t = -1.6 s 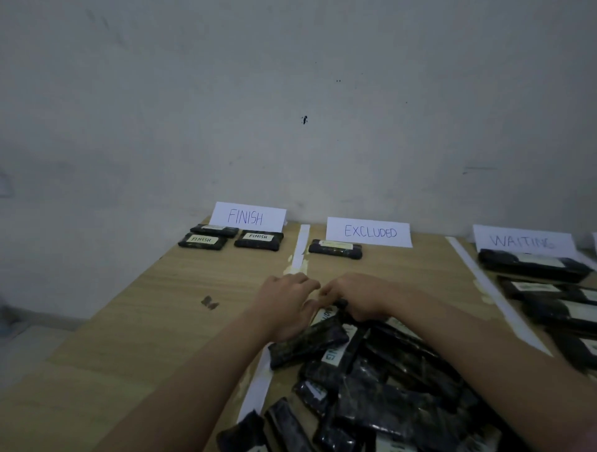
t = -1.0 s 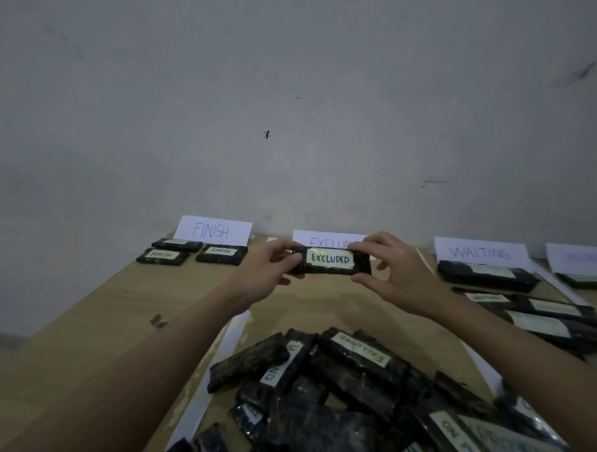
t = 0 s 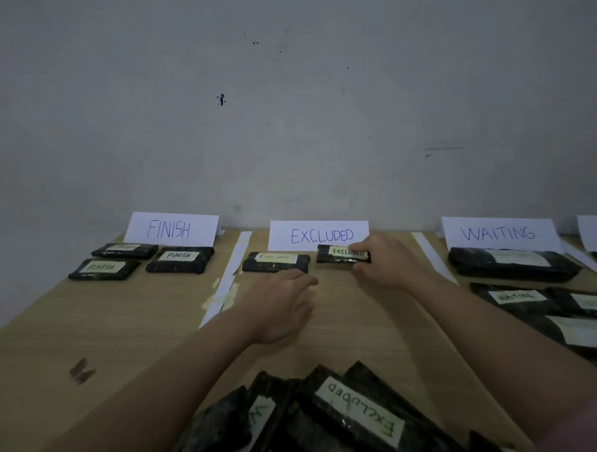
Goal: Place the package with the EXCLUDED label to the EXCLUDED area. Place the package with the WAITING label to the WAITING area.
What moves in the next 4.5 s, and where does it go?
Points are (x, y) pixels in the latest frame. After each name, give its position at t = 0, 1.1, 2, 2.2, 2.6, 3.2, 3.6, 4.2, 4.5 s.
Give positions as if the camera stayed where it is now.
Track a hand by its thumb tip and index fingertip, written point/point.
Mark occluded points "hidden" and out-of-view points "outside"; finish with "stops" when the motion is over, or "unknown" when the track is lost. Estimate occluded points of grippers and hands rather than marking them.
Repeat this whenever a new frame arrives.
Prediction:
black EXCLUDED package: (362, 413) (348, 397) (377, 329) (342, 331) (372, 331) (274, 280) (268, 285) stops
small black WAITING package: (216, 424) (216, 424) (216, 424) (216, 424) (216, 424) (216, 424) (216, 424) (209, 430) (235, 366)
left hand: (318, 294)/(322, 271) (303, 381)/(316, 345) (336, 371)/(344, 342) (305, 344)/(306, 321) (350, 319)/(352, 312) (237, 313)/(235, 287) (227, 322)/(231, 295) (189, 402)/(211, 373) (167, 358)/(202, 356)
right hand: (355, 262)/(348, 250) (343, 427)/(338, 389) (381, 366)/(390, 324) (401, 379)/(434, 304) (375, 359)/(362, 305) (268, 288)/(269, 270) (253, 295)/(252, 277) (224, 444)/(182, 429) (266, 345)/(247, 350)

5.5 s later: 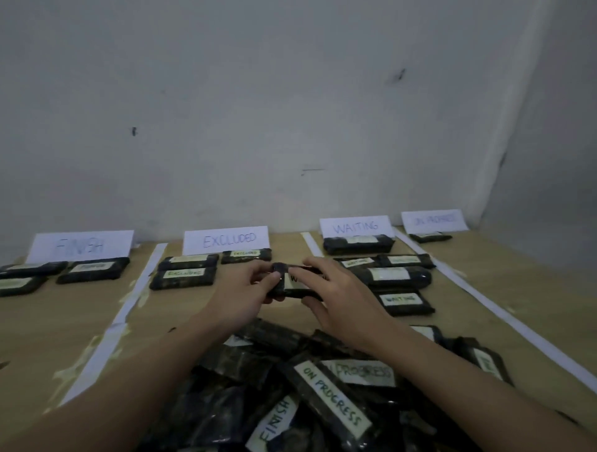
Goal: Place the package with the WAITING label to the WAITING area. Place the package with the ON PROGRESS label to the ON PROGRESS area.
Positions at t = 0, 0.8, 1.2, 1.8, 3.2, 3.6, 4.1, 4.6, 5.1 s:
small black WAITING package: (297, 281) (455, 297) stops
short black ON PROGRESS package: (408, 346) (408, 346) (408, 346) (394, 343) (443, 255) (480, 234) (463, 232) (472, 227) (478, 234)
left hand: (277, 272)/(288, 271) (421, 298)/(420, 278) (418, 300)/(418, 281) (348, 307)/(354, 296) (435, 243)/(432, 237) (465, 242)/(458, 224) (469, 249)/(466, 238) (465, 248)/(463, 235) (448, 285)/(441, 262)
right hand: (308, 304)/(294, 272) (468, 301)/(442, 280) (461, 301)/(435, 280) (388, 351)/(374, 324) (447, 279)/(446, 246) (490, 240)/(482, 222) (478, 232)/(466, 227) (479, 236)/(466, 218) (469, 285)/(445, 255)

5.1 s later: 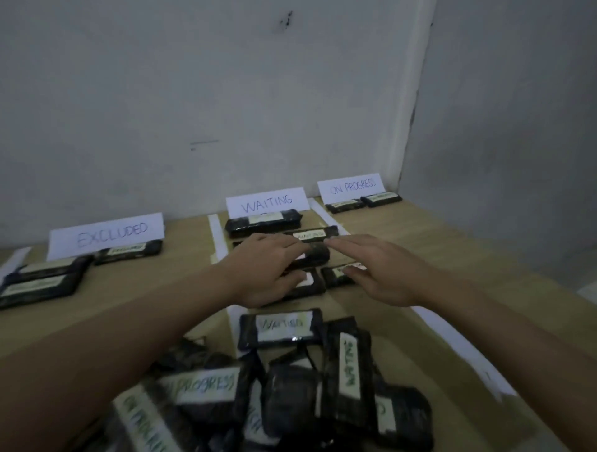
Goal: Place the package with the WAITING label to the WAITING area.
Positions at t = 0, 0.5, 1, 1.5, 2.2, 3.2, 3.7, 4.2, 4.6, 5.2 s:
black WAITING package: (348, 371) (349, 367) (338, 325) (376, 266) (359, 301) (364, 302) stops
wide black WAITING package: (282, 328) (282, 328) (282, 328) (282, 328) (282, 328) (271, 281) (386, 264) (390, 334) (374, 345) (374, 345)
flat black EXCLUDED package: hidden hidden hidden (339, 372) (339, 372) (339, 372) (339, 372) (339, 372) (339, 372) (300, 348)
left hand: (312, 269)/(318, 241) (287, 367)/(306, 316) (285, 312)/(299, 298) (307, 323)/(315, 301) (331, 354)/(347, 337) (223, 276)/(237, 254) (309, 301)/(315, 276) (341, 330)/(344, 304) (306, 326)/(312, 300) (261, 318)/(274, 297)
right hand: (342, 264)/(320, 233) (381, 363)/(313, 336) (343, 353)/(325, 297) (378, 292)/(380, 245) (372, 311)/(354, 272) (274, 301)/(271, 254) (386, 282)/(384, 235) (401, 340)/(373, 299) (363, 342)/(335, 319) (303, 359)/(273, 300)

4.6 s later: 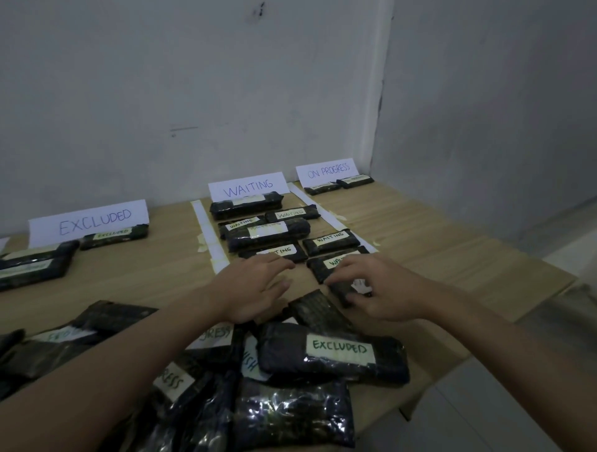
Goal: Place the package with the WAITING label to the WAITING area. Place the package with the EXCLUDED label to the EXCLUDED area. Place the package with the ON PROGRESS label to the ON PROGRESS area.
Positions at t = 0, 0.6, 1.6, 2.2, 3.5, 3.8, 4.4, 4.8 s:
flat black EXCLUDED package: (320, 313) (290, 295) (139, 212) (115, 194) (112, 254) (119, 251) stops
long black ON PROGRESS package: hidden hidden (121, 319) (121, 319) (121, 319) (116, 318) (68, 255) (43, 248)
left hand: (293, 278)/(296, 262) (253, 275)/(263, 259) (115, 219)/(92, 177) (80, 230)/(85, 216) (36, 265)/(46, 246) (49, 283)/(64, 264) (32, 254)/(47, 242) (13, 245)/(29, 239)
right hand: (342, 290)/(317, 274) (292, 308)/(262, 263) (187, 226)/(178, 202) (96, 214)/(123, 190) (106, 259)/(93, 244) (68, 321)/(79, 307) (99, 240)/(88, 232) (90, 237)/(88, 218)

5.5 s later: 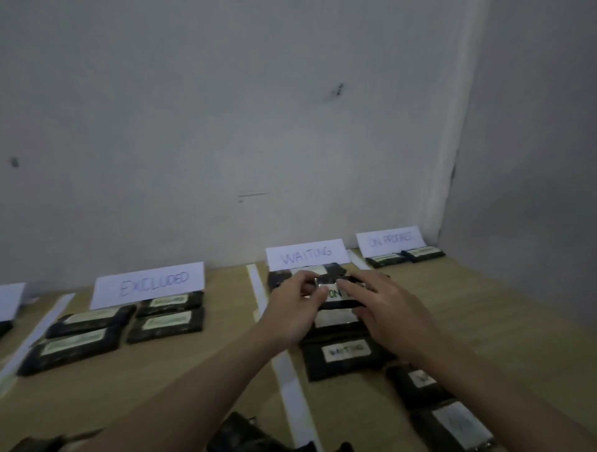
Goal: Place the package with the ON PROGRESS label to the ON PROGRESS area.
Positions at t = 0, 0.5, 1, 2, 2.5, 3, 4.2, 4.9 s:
long black ON PROGRESS package: (340, 290) (403, 271) (399, 272) (405, 272) stops
thick black ON PROGRESS package: hidden hidden hidden (129, 437) (143, 365) (164, 355) (409, 287) (419, 284)
left hand: (325, 281)/(324, 273) (397, 292)/(395, 278) (379, 290)/(379, 279) (54, 444)/(97, 409) (34, 435)/(74, 393) (101, 365)/(113, 363) (414, 299)/(411, 276) (381, 310)/(379, 284)
right hand: (363, 330)/(343, 291) (415, 281)/(396, 260) (405, 279)/(388, 259) (127, 436)/(111, 420) (145, 375)/(136, 345) (179, 352)/(146, 332) (422, 296)/(406, 275) (398, 283)/(375, 261)

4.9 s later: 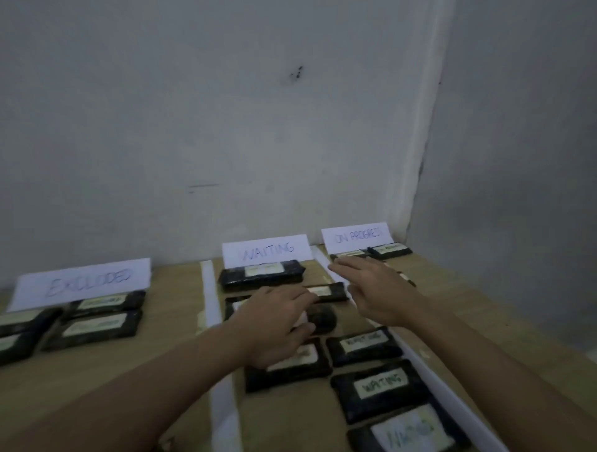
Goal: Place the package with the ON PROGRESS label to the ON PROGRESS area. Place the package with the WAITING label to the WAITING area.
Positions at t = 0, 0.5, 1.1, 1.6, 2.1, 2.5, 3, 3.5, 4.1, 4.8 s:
slim black ON PROGRESS package: outside outside outside (1, 360) (57, 367) (150, 303) (351, 280) (407, 260) (403, 262) hidden
left hand: (322, 316)/(326, 286) (64, 429)/(105, 369) outside outside outside/(6, 375) (112, 305)/(118, 302) (353, 292)/(346, 282) (410, 296)/(407, 272) (387, 304)/(385, 278) outside
right hand: (349, 284)/(326, 260) (154, 396)/(126, 355) outside (19, 361)/outside (20, 298)/(13, 316) (106, 346)/(120, 295) (356, 302)/(353, 273) (424, 268)/(409, 252) (406, 265)/(389, 249) (30, 433)/(2, 385)

